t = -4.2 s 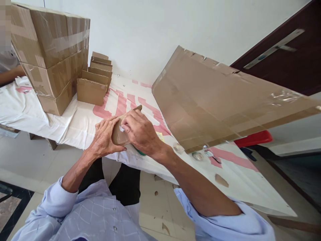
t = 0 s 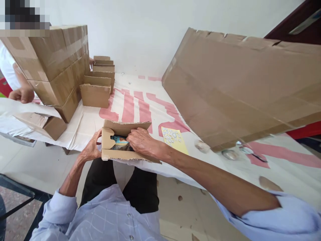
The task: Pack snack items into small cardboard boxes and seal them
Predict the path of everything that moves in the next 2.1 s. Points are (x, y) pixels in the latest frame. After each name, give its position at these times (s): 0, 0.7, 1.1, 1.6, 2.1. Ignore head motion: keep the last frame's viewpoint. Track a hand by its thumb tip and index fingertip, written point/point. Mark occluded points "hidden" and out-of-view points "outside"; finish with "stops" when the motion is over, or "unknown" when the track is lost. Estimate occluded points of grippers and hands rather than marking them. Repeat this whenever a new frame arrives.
small cardboard box: (125, 143) (124, 133) stops
colorful snack packet: (121, 142) (130, 115) (122, 84) (119, 96) (118, 91)
left hand: (111, 155)/(105, 127) (104, 129)/(100, 109) (108, 90)/(103, 92) (112, 96)/(108, 102) (112, 91)/(107, 96)
right hand: (131, 141)/(130, 145) (146, 106)/(150, 112) (149, 83)/(136, 86) (127, 94)/(129, 100) (128, 86)/(131, 93)

